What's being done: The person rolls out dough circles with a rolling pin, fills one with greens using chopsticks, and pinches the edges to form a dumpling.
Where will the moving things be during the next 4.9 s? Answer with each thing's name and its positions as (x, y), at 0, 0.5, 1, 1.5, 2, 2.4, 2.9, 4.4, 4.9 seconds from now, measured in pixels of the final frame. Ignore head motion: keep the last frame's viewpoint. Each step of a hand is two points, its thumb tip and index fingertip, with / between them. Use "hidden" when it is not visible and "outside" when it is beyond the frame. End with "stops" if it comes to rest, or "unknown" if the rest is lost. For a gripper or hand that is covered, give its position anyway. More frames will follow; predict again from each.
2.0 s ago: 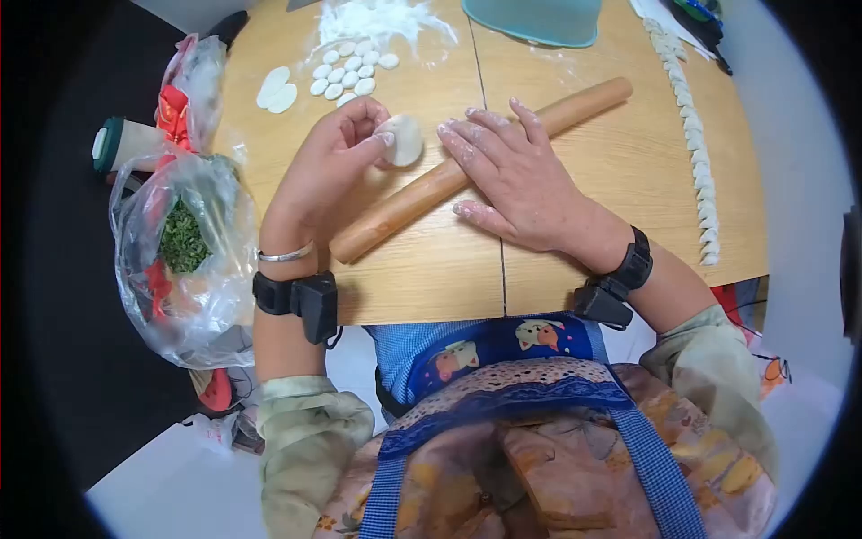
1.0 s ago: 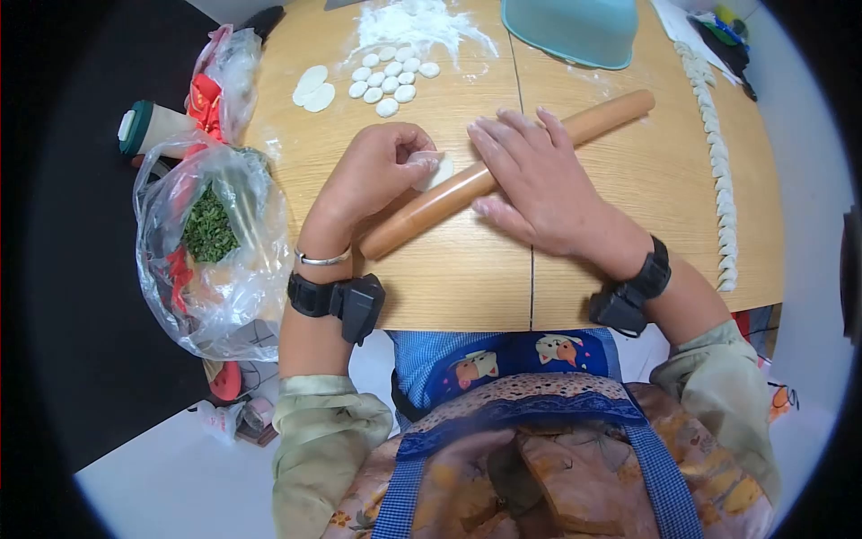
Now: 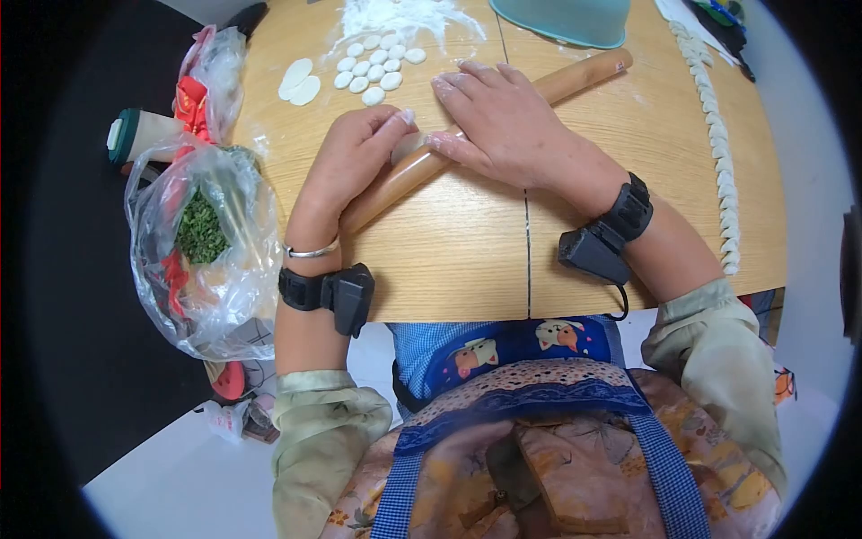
wooden rolling pin: (488, 129) (508, 156) (491, 140) (497, 155) (511, 202) (474, 162) (501, 204) (493, 204) (470, 185)
flat round dough wrapper: (409, 148) (416, 147) (415, 152) (412, 155) (434, 183) (421, 174) (432, 186) (427, 199) (419, 196)
left hand: (408, 120)/(408, 135) (415, 146)/(419, 132) (409, 118)/(412, 134) (412, 152)/(408, 148) (436, 171)/(429, 173) (411, 144)/(408, 161) (427, 175)/(418, 169) (429, 190)/(433, 186) (421, 147)/(412, 159)
right hand: (433, 143)/(443, 84) (479, 206)/(481, 126) (447, 169)/(455, 100) (472, 197)/(479, 132) (487, 238)/(493, 171) (414, 156)/(416, 103) (488, 245)/(491, 167) (487, 253)/(482, 173) (448, 201)/(446, 133)

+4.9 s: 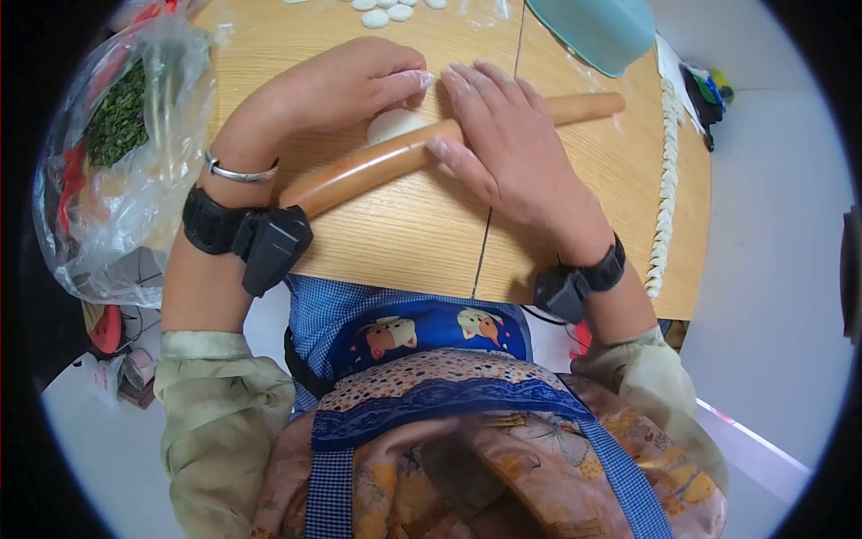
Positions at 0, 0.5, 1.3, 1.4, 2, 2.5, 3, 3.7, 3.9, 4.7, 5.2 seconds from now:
wooden rolling pin: (461, 137) (474, 160) (470, 143) (461, 133) (480, 172) (482, 174) (477, 166) (467, 155) (475, 166) (451, 126) (482, 176)
left hand: (426, 79)/(401, 91) (385, 126)/(383, 113) (415, 99)/(405, 107) (414, 95)/(405, 106) (388, 121)/(393, 107) (387, 116)/(385, 104) (407, 106)/(395, 104) (390, 118)/(389, 107) (412, 129)/(416, 122) (407, 102)/(387, 103) (405, 137)/(399, 133)
right hand: (433, 147)/(454, 78) (452, 205)/(475, 120) (437, 166)/(464, 94) (425, 143)/(453, 73) (459, 222)/(487, 136) (459, 219)/(482, 136) (449, 198)/(473, 119) (445, 185)/(470, 114) (453, 201)/(480, 129) (422, 105)/(434, 62) (457, 211)/(482, 137)

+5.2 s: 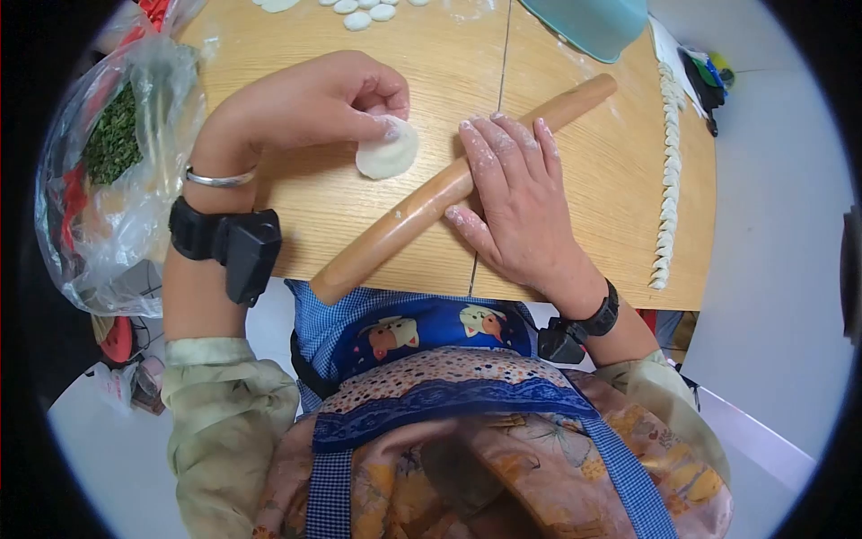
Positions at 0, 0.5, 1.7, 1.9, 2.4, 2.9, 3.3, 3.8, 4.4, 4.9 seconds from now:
wooden rolling pin: (471, 171) (446, 116) (506, 150) (508, 150) (507, 149) (505, 158) (514, 164) (496, 164) (468, 126) (495, 177)
flat round dough wrapper: (387, 147) (375, 117) outside outside outside outside outside outside hidden hidden
small round dough piece: hidden hidden outside outside outside (400, 29) (420, 126) (413, 156) (421, 119) (423, 150)
left hand: (390, 136)/(385, 133) (396, 78)/(376, 89) outside outside outside (444, 27)/(441, 26) (445, 121)/(443, 114) (419, 148)/(411, 137) (411, 121)/(411, 118) (415, 146)/(410, 132)
right hand: (449, 208)/(470, 131) (412, 111)/(426, 73) (467, 197)/(462, 148) (466, 195)/(461, 150) (464, 199)/(460, 148) (459, 201)/(465, 157) (500, 188)/(508, 147) (462, 172)/(475, 147) (429, 83)/(440, 67) (464, 204)/(476, 143)

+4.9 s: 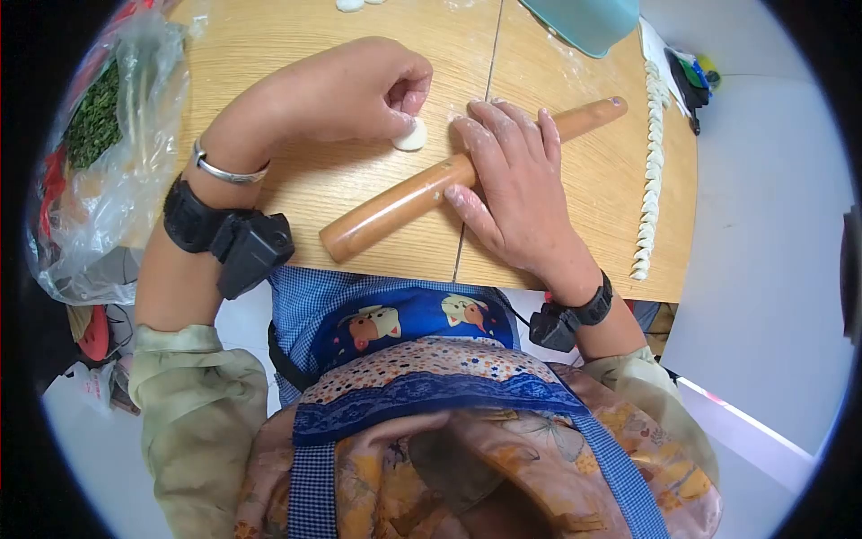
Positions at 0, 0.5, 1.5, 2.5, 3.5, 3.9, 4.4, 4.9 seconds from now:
wooden rolling pin: (485, 162) (460, 117) (452, 103) (464, 122) (472, 136) (469, 127) (478, 145) (465, 116)
small round dough piece: (409, 133) (409, 104) hidden (411, 110) (397, 130) (402, 119) (393, 127) (397, 111)
left hand: (405, 127)/(400, 113) (411, 102)/(400, 99) (404, 85)/(387, 84) (411, 104)/(393, 99) (408, 112)/(390, 117) (402, 109)/(390, 107) (405, 103)/(401, 101) (399, 101)/(391, 98)
right hand: (452, 187)/(467, 127) (417, 101)/(430, 55) (410, 132)/(430, 67) (420, 106)/(431, 68) (436, 153)/(455, 91) (429, 133)/(450, 68) (442, 177)/(463, 107) (421, 118)/(446, 57)

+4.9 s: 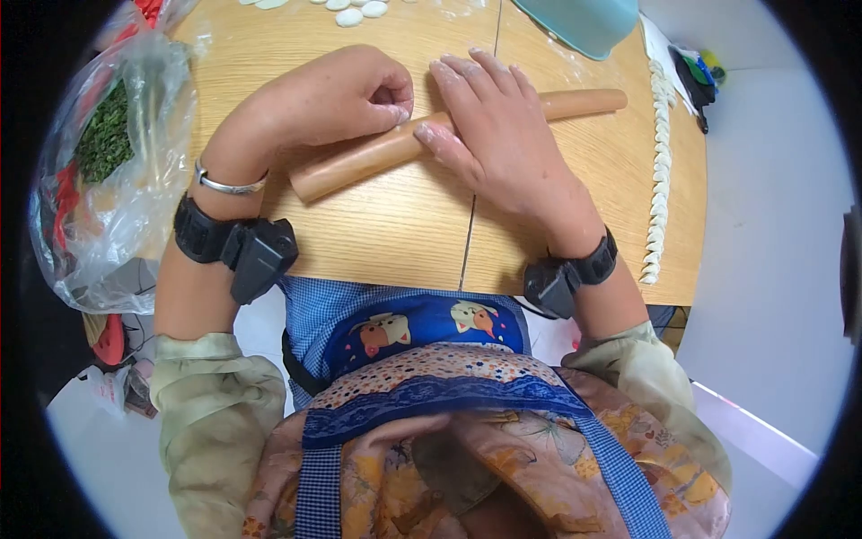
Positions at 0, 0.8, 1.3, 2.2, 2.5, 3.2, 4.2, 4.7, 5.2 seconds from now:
wooden rolling pin: (465, 127) (473, 140) (469, 133) (457, 109) (464, 123) (470, 132) (467, 125) (478, 151) (482, 155)
small round dough piece: (401, 123) (400, 129) (402, 125) (400, 122) (399, 120) (386, 132) (402, 122) (399, 128) (391, 132)
left hand: (400, 114)/(393, 111) (399, 114)/(383, 111) (398, 114)/(384, 107) (424, 75)/(384, 96) (412, 104)/(391, 107) (386, 122)/(377, 117) (389, 113)/(376, 111) (385, 108)/(368, 105) (388, 115)/(389, 101)
right hand: (421, 131)/(444, 68) (439, 170)/(459, 99) (433, 163)/(454, 91) (413, 93)/(428, 46) (426, 128)/(444, 66) (435, 153)/(457, 89) (430, 127)/(445, 76) (455, 187)/(465, 119) (455, 192)/(467, 123)

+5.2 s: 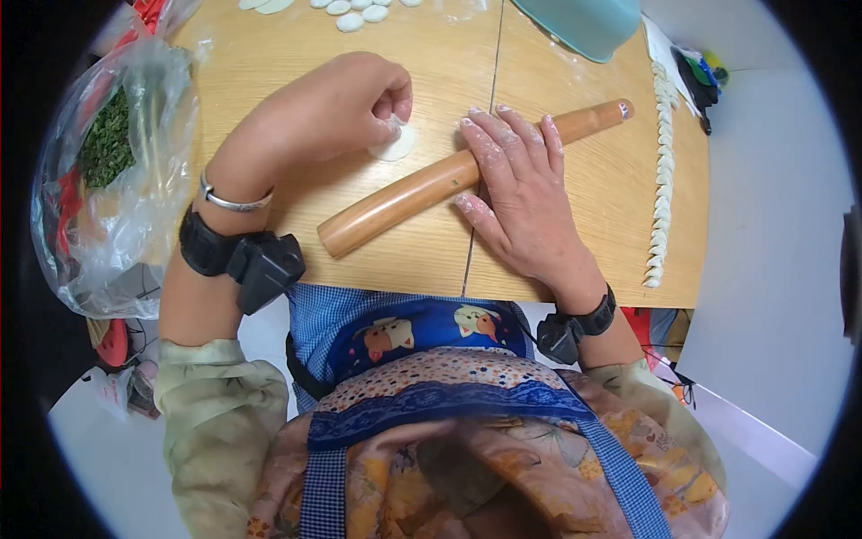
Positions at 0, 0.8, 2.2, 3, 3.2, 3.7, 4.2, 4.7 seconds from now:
wooden rolling pin: (483, 162) (474, 143) (483, 157) (478, 154) (476, 150) (471, 139) (469, 129) (474, 148)
small round dough piece: (392, 139) (399, 141) (393, 129) (393, 129) (387, 128) (397, 135) (403, 124) (396, 134)
right hand: (456, 198)/(468, 129) (439, 164)/(456, 101) (447, 194)/(468, 129) (445, 185)/(465, 126) unknown

